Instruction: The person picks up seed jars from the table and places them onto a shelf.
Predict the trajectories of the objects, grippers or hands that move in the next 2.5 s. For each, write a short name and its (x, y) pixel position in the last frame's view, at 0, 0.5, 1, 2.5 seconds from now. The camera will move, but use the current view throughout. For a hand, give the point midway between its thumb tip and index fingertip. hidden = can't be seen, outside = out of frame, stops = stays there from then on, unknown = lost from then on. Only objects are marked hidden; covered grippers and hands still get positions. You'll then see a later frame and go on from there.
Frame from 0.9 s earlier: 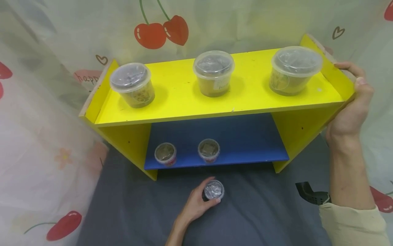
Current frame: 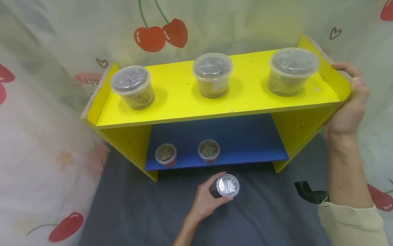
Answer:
small seed jar with clear lid: (227, 186) (235, 182) (242, 175) (255, 152)
left hand: (228, 183) (235, 177) (242, 172) (251, 150)

